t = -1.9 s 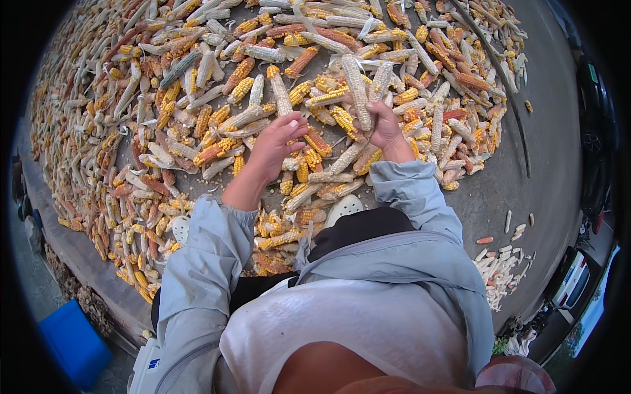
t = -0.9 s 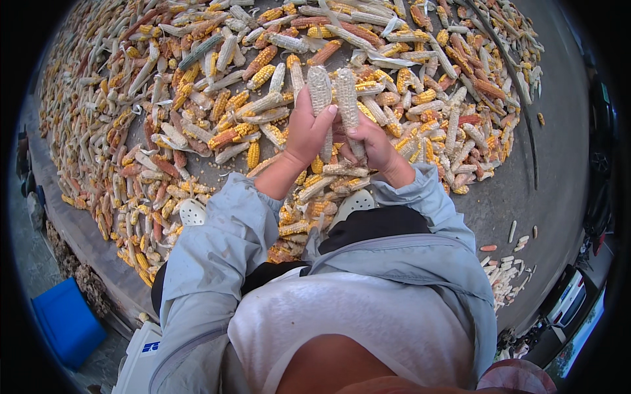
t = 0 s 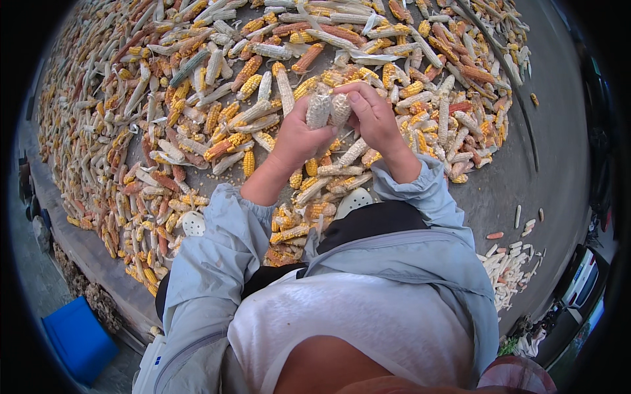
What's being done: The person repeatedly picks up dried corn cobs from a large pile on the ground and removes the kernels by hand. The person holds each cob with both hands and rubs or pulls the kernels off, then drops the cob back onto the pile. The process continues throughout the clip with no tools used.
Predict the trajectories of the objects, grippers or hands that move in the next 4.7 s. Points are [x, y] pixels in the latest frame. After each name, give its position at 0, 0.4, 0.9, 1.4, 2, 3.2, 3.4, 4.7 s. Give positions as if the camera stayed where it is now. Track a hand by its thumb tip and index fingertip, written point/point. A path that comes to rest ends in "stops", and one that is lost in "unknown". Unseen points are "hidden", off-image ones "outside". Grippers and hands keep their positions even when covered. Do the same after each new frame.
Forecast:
pale cob with husk remnants: hidden hidden hidden hidden [341, 14] outside outside outside
slim pale cob with few kernels: hidden hidden hidden hidden hidden outside outside [299, 26]
left hand: [334, 129]/[327, 101] [329, 111]/[326, 94] [312, 120]/[307, 112] [262, 121]/[258, 115] [157, 167]/[157, 163] outside outside [288, 39]/[288, 32]
right hand: [347, 98]/[336, 92] [330, 130]/[332, 96] [515, 241]/[510, 235] [428, 59]/[432, 48] [353, 26]/[357, 17] outside [338, 3]/[327, 5] [303, 1]/outside

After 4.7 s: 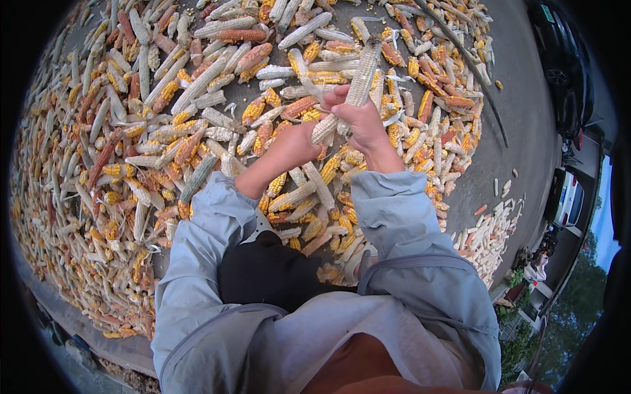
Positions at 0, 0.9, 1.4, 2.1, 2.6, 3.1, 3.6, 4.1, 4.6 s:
pale cob with husk remnants: [361, 81] [371, 102] [391, 113] hidden hidden hidden hidden hidden hidden
slim pale cob with few kernels: [326, 127] [333, 124] [346, 148] hidden hidden hidden hidden hidden hidden
white cob with yellow kernel patch: [306, 30] [306, 30] [306, 30] [322, 45] [342, 126] [362, 155] [350, 153] [335, 163] [206, 143]
left hand: [320, 146]/[316, 135] [321, 142]/[313, 130] [335, 148]/[330, 127] [300, 71]/[308, 71] [326, 171]/[326, 161] [328, 187]/[323, 186] [333, 195]/[323, 195] [330, 206]/[320, 205] [214, 166]/[205, 159]
right hand: [336, 106]/[338, 88] [366, 103]/[347, 91] [369, 137]/[374, 123] [437, 228]/[440, 227] [358, 103]/[341, 99] [371, 119]/[340, 125] [373, 122]/[341, 125] [349, 119]/[332, 136] [309, 131]/[299, 130]

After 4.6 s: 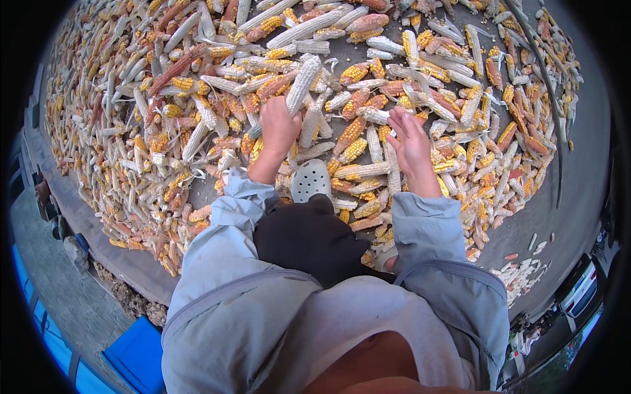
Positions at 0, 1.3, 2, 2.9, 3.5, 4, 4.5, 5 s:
white cob with yellow kernel patch: [302, 86] [389, 130] [384, 129] [396, 147] [413, 142] hidden hidden hidden
grey-green moldy corn cob: [255, 130] [416, 69] [419, 60] [422, 85] [452, 96] hidden hidden hidden
long red corn cob: [177, 69] [177, 69] [177, 69] [177, 69] [177, 69] [177, 69] [192, 50] [319, 74]
left hand: [298, 111]/[290, 102] [381, 166]/[379, 145] [373, 152]/[371, 140] [357, 174]/[364, 170] [384, 161]/[390, 156] [213, 91]/[203, 86] [199, 62]/[193, 60] [295, 56]/[313, 51]
right hand: [407, 114]/[396, 109] [394, 109]/[397, 99] [405, 93]/[399, 79] [416, 114]/[398, 88] [425, 126]/[421, 113] [530, 318]/[532, 327] [505, 197]/[514, 175] [322, 116]/[325, 89]

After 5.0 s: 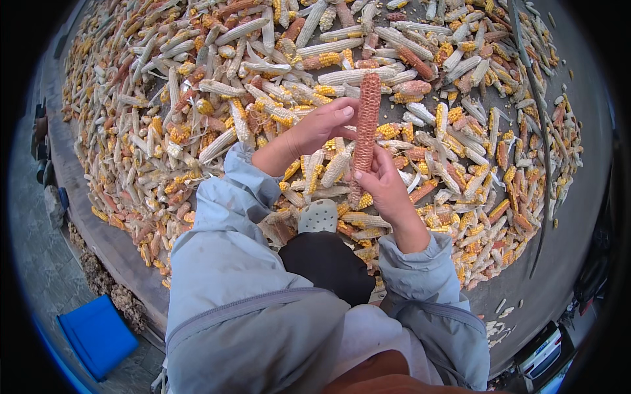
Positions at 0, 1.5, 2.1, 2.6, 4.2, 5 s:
long red corn cob: [366, 130] [413, 132] [477, 210] hidden hidden hidden
bare white corn cob: hidden [404, 117] [475, 197] hidden hidden hidden
white cob with yellow kernel band: hidden [334, 70] [400, 123] [432, 165] [404, 163] hidden
long bare white corn cob: [352, 76] [352, 76] [352, 76] [352, 76] [352, 76] [361, 54]
left hand: [352, 108]/[365, 106] [309, 87]/[330, 71] [387, 145]/[410, 123] [427, 189]/[437, 162] [411, 131]/[406, 135] [353, 64]/[363, 71]
right hand: [360, 171]/[366, 145] [406, 139]/[390, 120] [470, 214]/[463, 199] [474, 214]/[479, 196] [417, 194]/[406, 177] [482, 263]/[480, 254]

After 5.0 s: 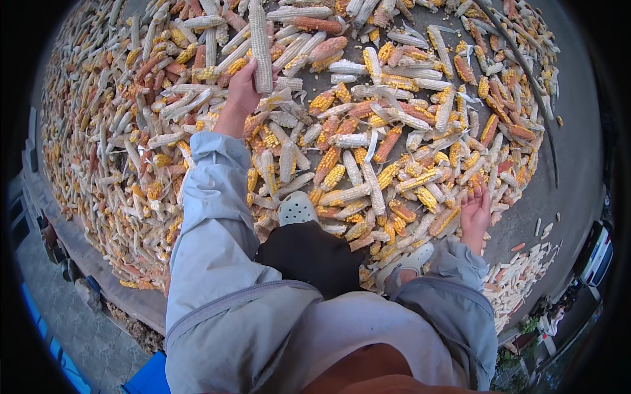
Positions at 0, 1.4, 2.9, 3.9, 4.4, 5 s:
long bare white corn cob: [260, 46] [370, 134] [398, 147] hidden hidden hidden
thick cream corn cob: hidden [275, 75] [385, 135] hidden hidden hidden
pale cob with brownish end: hidden hidden hidden hidden [315, 143] [345, 177]
left hand: [256, 60]/[272, 60] [259, 66]/[289, 56] [299, 72]/[319, 58] [278, 109]/[285, 97] [302, 149]/[320, 156] [188, 106]/[188, 98]
right hand: [489, 197]/[483, 187] [365, 140]/[355, 124] [396, 145]/[376, 130] [537, 286]/[534, 277] [343, 142]/[343, 126] [339, 148]/[339, 137]

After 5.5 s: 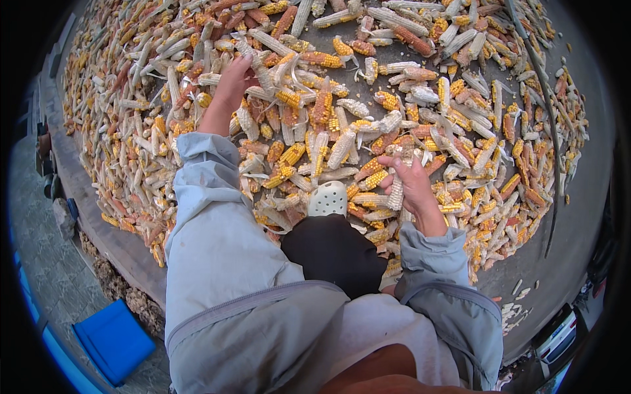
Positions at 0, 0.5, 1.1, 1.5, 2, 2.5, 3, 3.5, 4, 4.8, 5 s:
pale cob with brownish end: [399, 181] [394, 180] [415, 183] [447, 193] [521, 233] [537, 245] [532, 260] hidden hidden hidden hidden
bare cream corn cob: hidden [296, 47] [294, 56] [411, 146] [519, 200] [535, 245] [531, 249] hidden hidden hidden hidden
pale cob with yellow kernel end: hidden hidden hidden hidden hidden hidden hidden hidden hidden [252, 142] [268, 151]
left hand: [254, 60]/[259, 67] [277, 46]/[278, 40] [287, 68]/[292, 65] [408, 124]/[430, 161] [502, 222]/[506, 199] [530, 255]/[529, 253] [495, 242]/[500, 226] [456, 172]/[455, 162] [265, 167]/[250, 158] [250, 148]/[249, 139] [251, 137]/[260, 123]
right hand: [397, 157]/[395, 156] [398, 154]/[392, 160] [434, 154]/[407, 149] [476, 167]/[443, 161] [551, 232]/[536, 203] [560, 250]/[547, 220] [543, 258]/[545, 246] [493, 344]/[493, 337] [530, 252]/[528, 241] [493, 197]/[489, 188] [455, 178]/[451, 169]

